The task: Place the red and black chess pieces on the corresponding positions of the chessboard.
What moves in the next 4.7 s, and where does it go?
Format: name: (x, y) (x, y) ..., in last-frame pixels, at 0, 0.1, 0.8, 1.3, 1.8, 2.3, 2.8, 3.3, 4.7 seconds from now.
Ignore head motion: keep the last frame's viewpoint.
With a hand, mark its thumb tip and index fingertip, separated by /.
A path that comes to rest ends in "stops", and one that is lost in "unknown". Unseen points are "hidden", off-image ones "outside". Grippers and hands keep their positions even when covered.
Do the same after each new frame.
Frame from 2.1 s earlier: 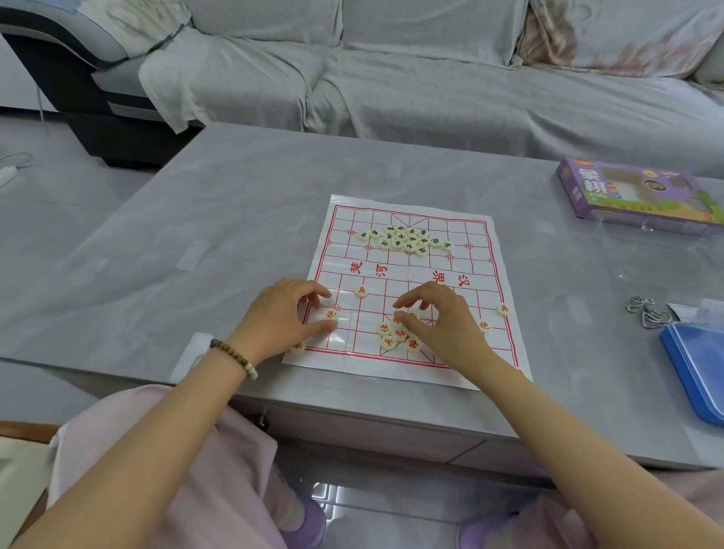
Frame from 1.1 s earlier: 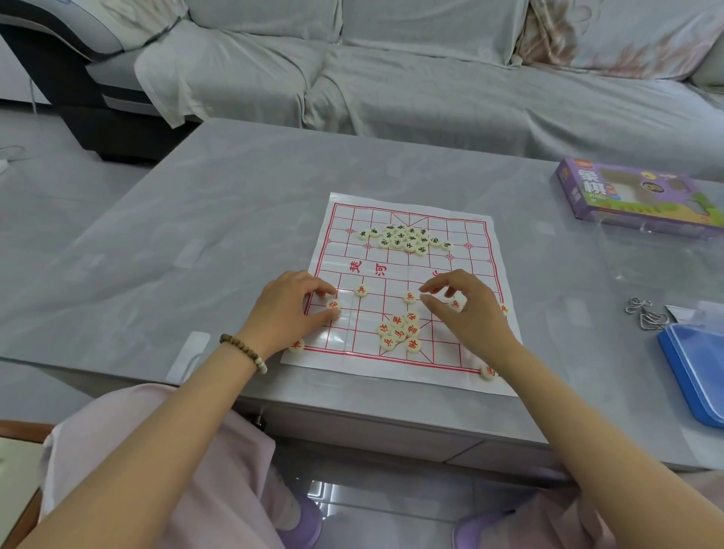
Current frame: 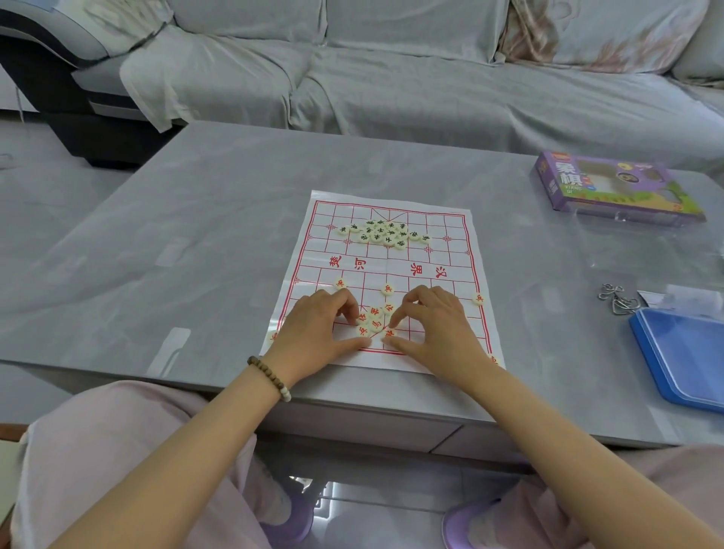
red soldier chess piece: (361, 318) (362, 317) (291, 279) stops
red horse chess piece: (364, 329) (364, 329) (364, 329) (364, 329) (376, 325) (348, 337) (319, 337) (316, 337) hidden
left hand: (373, 338)/(359, 316) (374, 336)/(361, 316) (299, 280)/(292, 263) (302, 281)/(297, 260) (381, 327)/(389, 309) (349, 341)/(356, 321) (300, 351)/(301, 310) (292, 347)/(298, 307) (369, 329)/(364, 302)
right hand: (382, 333)/(388, 321) (380, 331)/(387, 320) (345, 296)/(345, 285) (373, 287)/(373, 276) (411, 321)/(397, 309) (369, 333)/(361, 314) (312, 333)/(316, 322) (316, 341)/(314, 327) (417, 316)/(415, 307)

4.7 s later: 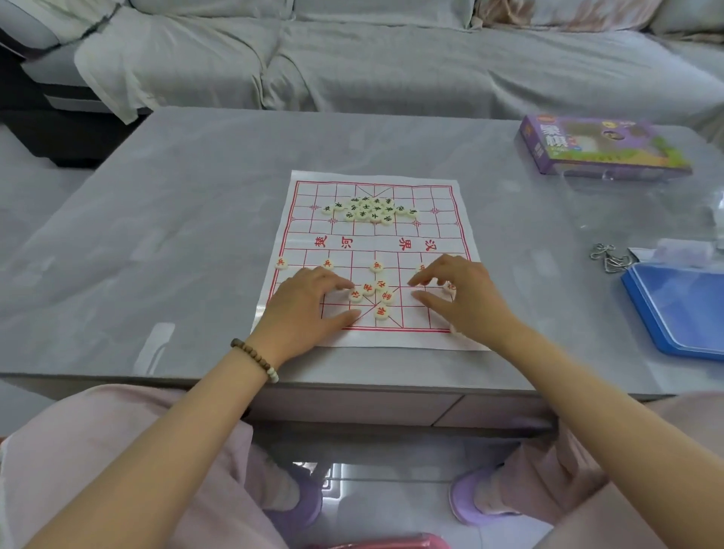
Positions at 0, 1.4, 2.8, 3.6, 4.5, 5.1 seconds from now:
red elephant chess piece: (368, 289) (322, 312) (322, 325) hidden hidden hidden
red elephant chess piece: (382, 311) (382, 311) hidden (380, 314) (431, 329) (430, 327)
left hand: (361, 307)/(354, 280) (328, 312)/(330, 296) (319, 332)/(314, 296) (370, 307)/(366, 291) (393, 337)/(390, 305) (367, 296)/(358, 277)
right hand: (410, 290)/(406, 281) (378, 288)/(373, 279) (316, 324)/(320, 312) (370, 312)/(381, 299) (427, 326)/(421, 312) (390, 293)/(393, 277)

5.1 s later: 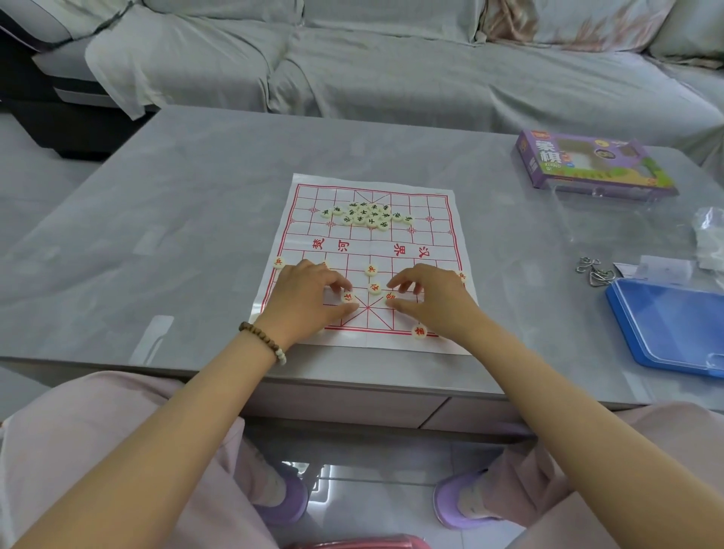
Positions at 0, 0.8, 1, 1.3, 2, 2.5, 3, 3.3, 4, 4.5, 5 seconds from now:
red advisor chess piece: (348, 297) (338, 324) stops
red advisor chess piece: (374, 288) (384, 307) (387, 325) (390, 326) stops
red general chess piece: (390, 297) (390, 297) (390, 297) (390, 297) (390, 297) (383, 298) (367, 318) (367, 325) stops
left hand: (360, 298)/(353, 279) (346, 323)/(345, 308) (348, 329)/(346, 306) (348, 327)/(347, 311) (348, 327)/(344, 301) (354, 337)/(350, 297) (360, 340)/(356, 297) (359, 338)/(354, 298) (342, 275)/(342, 262) (368, 239)/(375, 215) (369, 223)/(371, 198)
right hand: (382, 296)/(386, 281) (375, 306)/(372, 291) (382, 325)/(378, 309) (385, 325)/(385, 312) (394, 296)/(392, 281) (356, 305)/(366, 293) (360, 319)/(359, 301) (358, 324)/(360, 307) (377, 286)/(375, 276) (405, 234)/(399, 212) (399, 211)/(394, 191)

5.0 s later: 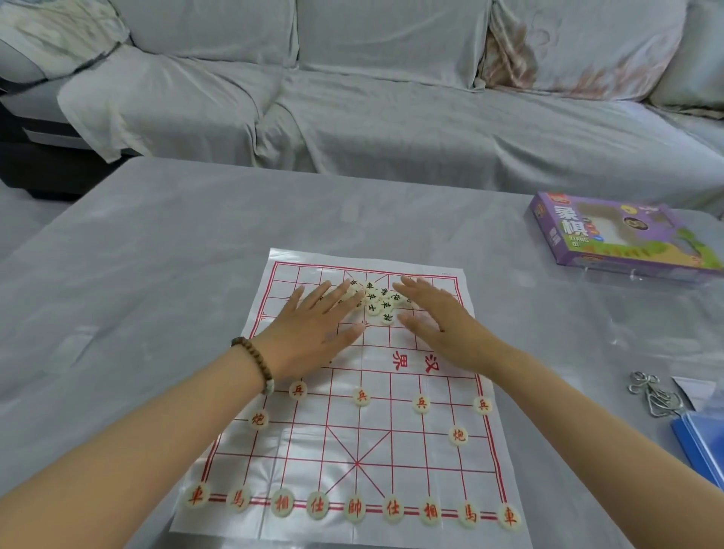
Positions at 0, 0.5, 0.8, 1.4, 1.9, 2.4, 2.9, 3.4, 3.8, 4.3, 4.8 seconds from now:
black soldier chess piece: hidden (410, 304) (467, 328) (471, 333) (467, 332) hidden hidden hidden (466, 332) stops
black soldier chess piece: (387, 317) (387, 317) (387, 317) (387, 317) (387, 317) (387, 317) (387, 317) (387, 317) (387, 317) (426, 333) (417, 329)
black general chess piece: hidden hidden hidden hidden hidden hidden (371, 292) (370, 279) stops
left hand: (360, 327)/(363, 288) (358, 326)/(363, 295) (409, 332)/(411, 298) (451, 344)/(450, 307) (448, 344)/(449, 306) (383, 297)/(380, 269) (344, 304)/(342, 277) (346, 300)/(345, 274) (365, 308)/(363, 280) (391, 334)/(385, 291) (361, 337)/(354, 290)
right hand: (399, 312)/(392, 280) (413, 332)/(403, 299) (465, 335)/(453, 315) (466, 334)/(469, 326) (462, 334)/(462, 321) (439, 311)/(439, 298) (365, 297)/(366, 288) (360, 291)/(374, 278) (381, 280)/(394, 275) (415, 344)/(418, 318) (410, 332)/(412, 313)

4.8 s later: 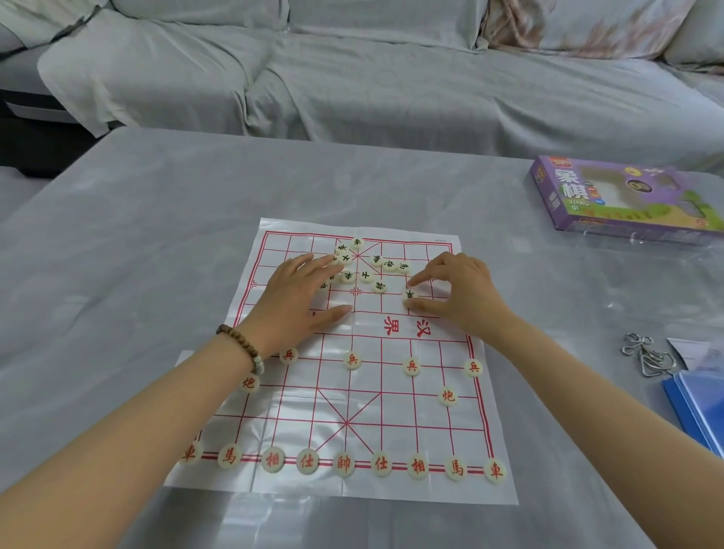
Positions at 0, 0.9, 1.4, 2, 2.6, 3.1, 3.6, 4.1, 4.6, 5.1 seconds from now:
black general chess piece: (358, 242) (358, 242) (376, 230) (360, 238) stops
black chariot chess piece: hidden hidden hidden hidden (358, 255) (419, 223) (448, 248) (449, 242) (452, 244) hidden
left hand: (352, 303)/(345, 256) (350, 272)/(346, 240) (350, 251)/(365, 246) (311, 230)/(325, 230) (309, 217)/(325, 219) (361, 216)/(373, 225) (426, 234)/(421, 242) (425, 231)/(421, 242) (423, 232)/(421, 238) (360, 205)/(377, 222)
right hand: (402, 297)/(405, 279) (370, 283)/(379, 272) (370, 232)/(372, 227) (353, 242)/(357, 235) (356, 259)/(356, 248) (412, 226)/(421, 222) (436, 248)/(450, 241) (445, 246)/(447, 238) (445, 246)/(448, 241) (408, 257)/(408, 246)

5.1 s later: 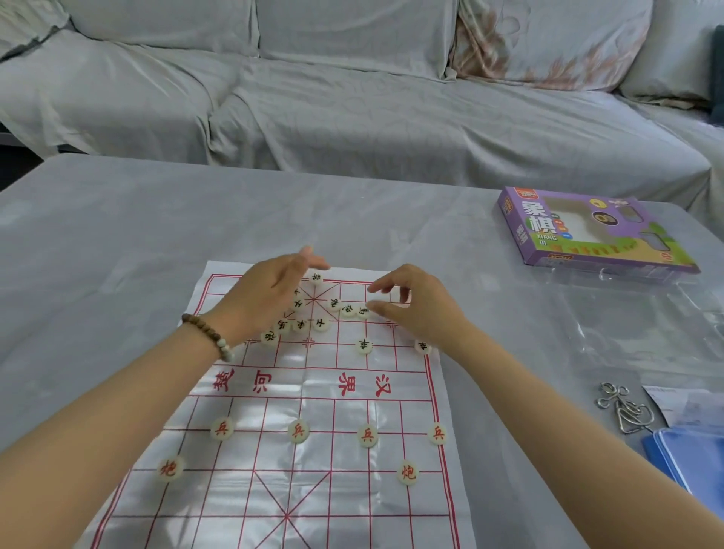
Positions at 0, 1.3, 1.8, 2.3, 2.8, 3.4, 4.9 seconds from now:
black cannon chess piece: (348, 310) (392, 320) (391, 322) (391, 322) (391, 322) (391, 322) hidden
black horse chess piece: (364, 312) (364, 312) (366, 311) (389, 289) (391, 284) (390, 284) hidden
left hand: (308, 250)/(333, 264) (341, 300)/(356, 282) (385, 307)/(372, 291) (400, 288)/(393, 252) (400, 281)/(389, 248) (310, 253)/(310, 236) (267, 292)/(279, 281)
right hand: (367, 302)/(367, 289) (384, 324)/(389, 311) (417, 282)/(419, 281) (414, 283)/(418, 279) (412, 287)/(416, 279) (415, 278)/(416, 265) (322, 308)/(325, 296)

